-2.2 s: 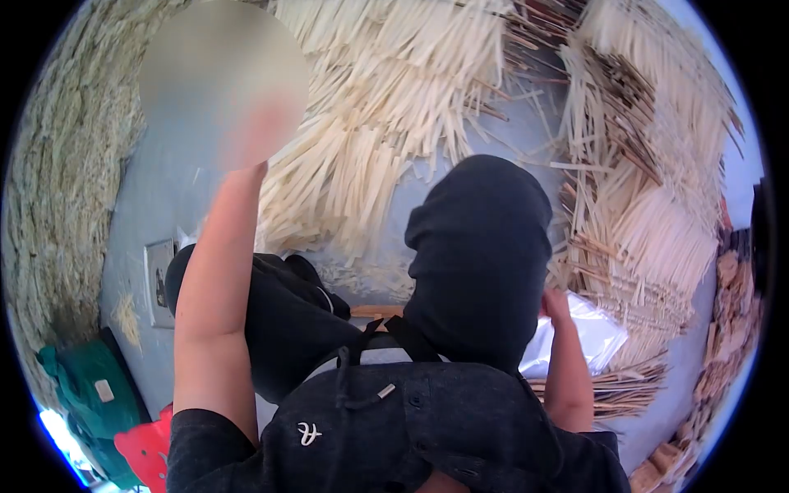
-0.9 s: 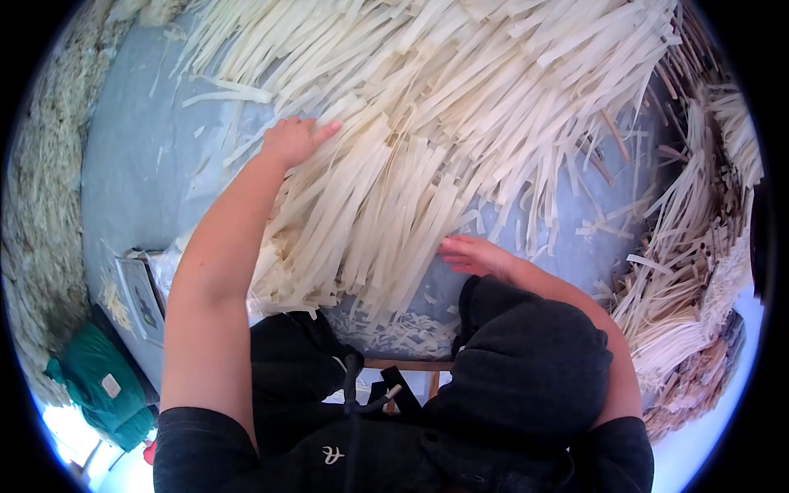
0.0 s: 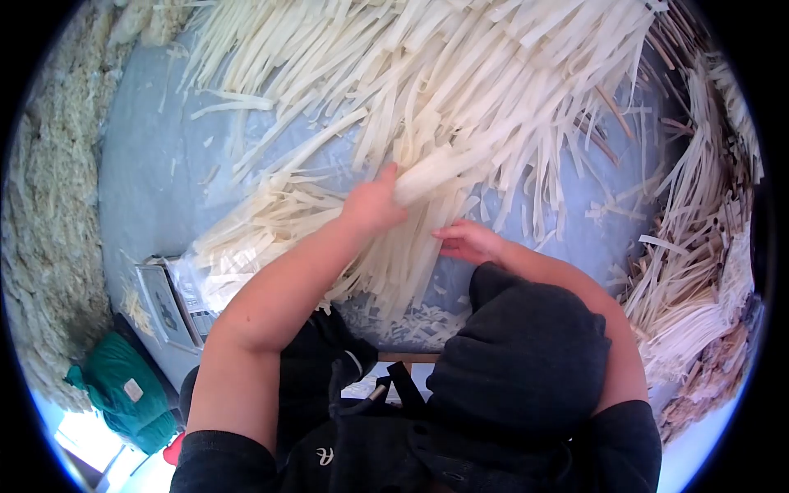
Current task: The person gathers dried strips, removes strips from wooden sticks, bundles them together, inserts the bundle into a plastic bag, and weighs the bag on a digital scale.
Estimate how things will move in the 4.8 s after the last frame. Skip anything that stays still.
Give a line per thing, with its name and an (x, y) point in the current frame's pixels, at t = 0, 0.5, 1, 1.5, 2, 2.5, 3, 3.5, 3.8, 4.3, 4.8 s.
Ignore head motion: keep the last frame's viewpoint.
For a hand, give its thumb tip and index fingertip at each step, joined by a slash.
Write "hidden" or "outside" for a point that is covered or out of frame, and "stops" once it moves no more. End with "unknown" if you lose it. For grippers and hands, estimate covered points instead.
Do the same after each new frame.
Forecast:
bundle of pale dried strips: (404, 240) (404, 240) (404, 240) (450, 229) (447, 218) (452, 213) (453, 220) (461, 226) (446, 235) (432, 251) (423, 253)
small handful of pale dried strips: (401, 191) (446, 236) (473, 183) (457, 165) hidden hidden hidden hidden hidden hidden hidden
left hand: (405, 214)/(391, 165) (463, 259)/(462, 203) (478, 204)/(464, 146) (456, 200)/(437, 173) (436, 211)/(395, 149) (431, 233)/(402, 172) (445, 223)/(401, 174) (481, 246)/(438, 209) (450, 270)/(418, 239) (416, 264)/(373, 227) (409, 266)/(377, 225)
right hand: (435, 233)/(427, 225) (480, 241)/(469, 236) (489, 232)/(476, 229) (500, 220)/(507, 230) (511, 173)/(522, 141) (519, 111)/(530, 103) (557, 139)/(550, 144) (478, 232)/(466, 232) (467, 265)/(457, 250) (507, 183)/(507, 179) (428, 82)/(435, 77)

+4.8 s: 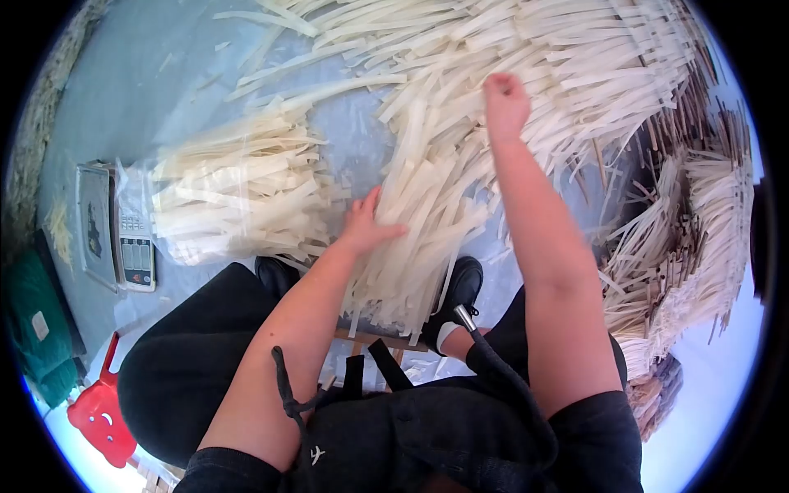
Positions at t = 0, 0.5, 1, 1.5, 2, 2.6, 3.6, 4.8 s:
bundle of pale dried strips: (409, 228) (413, 223) (400, 239) (406, 244) (406, 241) (407, 235) (395, 222) (399, 215)
left hand: (404, 234)/(376, 187) (391, 197)/(381, 194) (400, 209)/(381, 190) (406, 217)/(384, 179) (399, 209)/(377, 177) (389, 205)/(381, 188) (395, 210)/(370, 191) (394, 214)/(362, 191)
right hand: (488, 79)/(493, 77) (490, 125)/(526, 67) (393, 166)/(403, 132) (413, 122)/(412, 116) (455, 124)/(482, 100) (545, 75)/(533, 39) (421, 214)/(421, 208) (340, 70)/(348, 63)

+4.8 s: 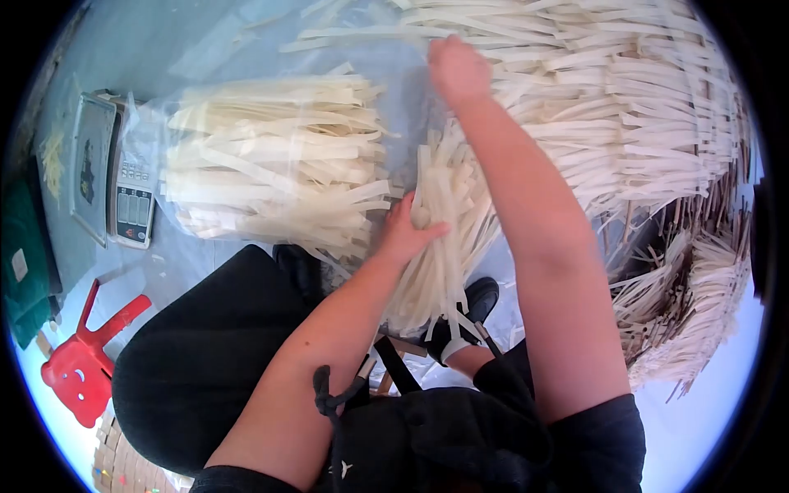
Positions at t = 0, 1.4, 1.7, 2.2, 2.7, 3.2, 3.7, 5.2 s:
bundle of pale dried strips: (444, 228) (445, 266) (434, 275) (434, 275) (434, 275) (434, 275) (434, 275) (437, 257)
left hand: (445, 230)/(412, 193) (441, 246)/(402, 218) (389, 275)/(392, 265) (343, 258)/(343, 252) (376, 284)/(370, 278) (443, 328)/(424, 314) (408, 270)/(400, 250) (414, 248)/(396, 221)
right hand: (432, 59)/(440, 54) (522, 437)/(526, 428) (493, 427)/(496, 422) (451, 465)/(462, 460) (482, 321)/(498, 301) (424, 370)/(430, 344) (418, 298)/(414, 298) (474, 275)/(474, 265)

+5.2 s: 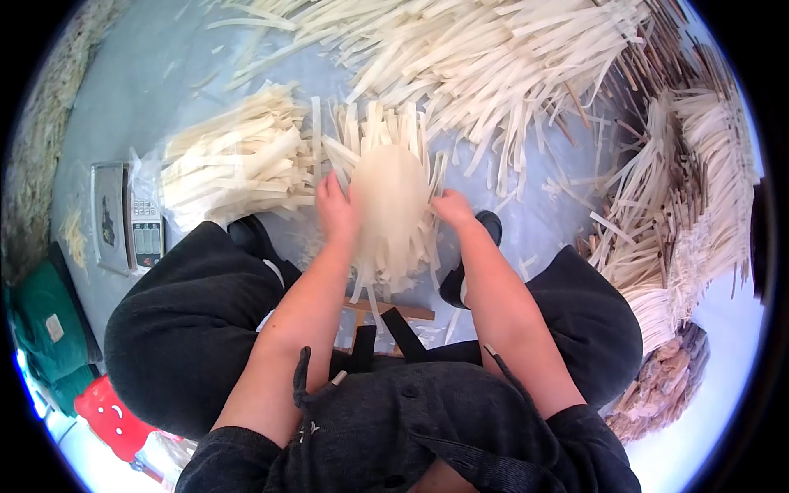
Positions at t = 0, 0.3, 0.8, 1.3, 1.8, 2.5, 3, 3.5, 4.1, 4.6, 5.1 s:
bundle of pale dried strips: (388, 197) (387, 195) (402, 212) (399, 211) (396, 226) (401, 222) (378, 216) (388, 214) stops
left hand: (353, 187)/(332, 171) (339, 177)/(318, 159) (406, 212)/(378, 188) (398, 217)/(353, 190) (394, 211)/(356, 189) (396, 208)/(356, 185) (386, 211)/(341, 188) (384, 203)/(337, 187) (384, 217)/(338, 189) (372, 204)/(340, 184) (367, 203)/(337, 181)
right hand: (433, 204)/(437, 200) (431, 188)/(442, 181) (418, 184)/(418, 191) (400, 128)/(409, 118) (339, 176)/(350, 173) (395, 118)/(396, 115) (391, 177)/(405, 192) (386, 145)/(394, 142) (404, 194)/(417, 197) (403, 207)/(410, 213) (359, 206)/(369, 207)

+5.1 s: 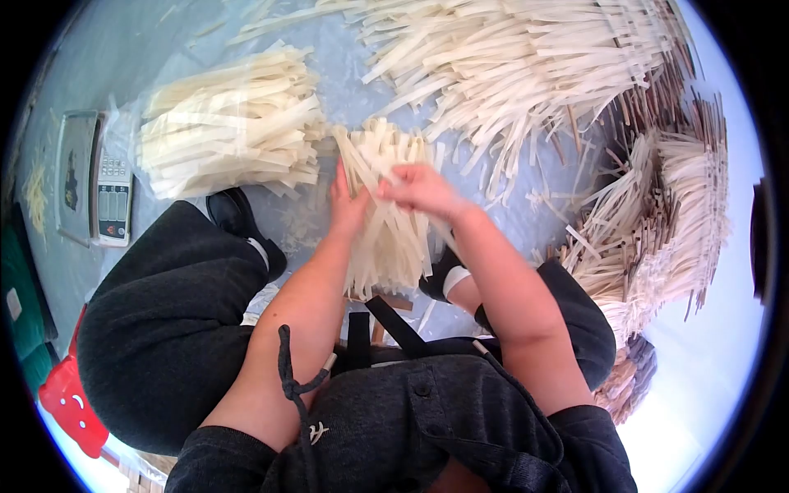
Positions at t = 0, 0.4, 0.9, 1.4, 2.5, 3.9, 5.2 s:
bundle of pale dried strips: (387, 207) (386, 208) (387, 212) (390, 205) (382, 182) (377, 191) (369, 194)
left hand: (368, 189)/(339, 161) (359, 163)/(345, 152) (383, 183)/(340, 158) (386, 185)/(344, 156) (378, 173)/(345, 152) (366, 167)/(336, 161) (378, 176)/(360, 164)
right hand: (377, 194)/(382, 195) (366, 152)/(378, 127) (346, 123)/(362, 93) (385, 134)/(396, 124) (398, 174)/(402, 157) (409, 172)/(409, 164) (383, 173)/(372, 174)

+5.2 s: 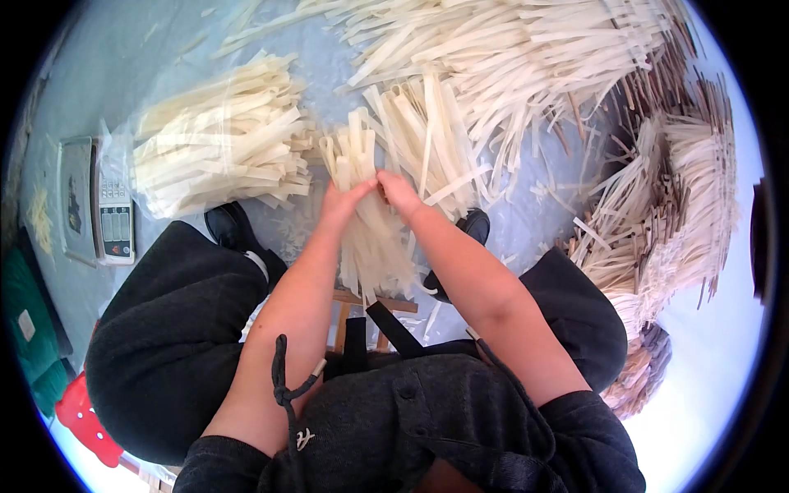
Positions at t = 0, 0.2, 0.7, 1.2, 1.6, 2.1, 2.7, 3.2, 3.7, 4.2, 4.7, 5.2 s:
bundle of pale dried strips: (364, 200) (379, 206) (377, 174) (440, 258) (481, 351) (507, 345) (492, 325) (509, 299) (584, 334) (637, 318) (698, 383) (698, 391)
left hand: (370, 181)/(353, 169) (389, 194)/(378, 174) (399, 177)/(370, 137) (479, 233)/(416, 112) (547, 358)/(529, 235) (555, 350)/(554, 286) (555, 302)/(545, 248) (634, 282)/(544, 123) (676, 397)/(685, 187) (679, 460)/(712, 291) (421, 179)/(392, 201) (333, 109)/(388, 106)
right hand: (377, 177)/(366, 178) (396, 182)/(380, 180) (423, 203)/(418, 196) (542, 331)/(464, 164) (431, 434)/(514, 279) unknown

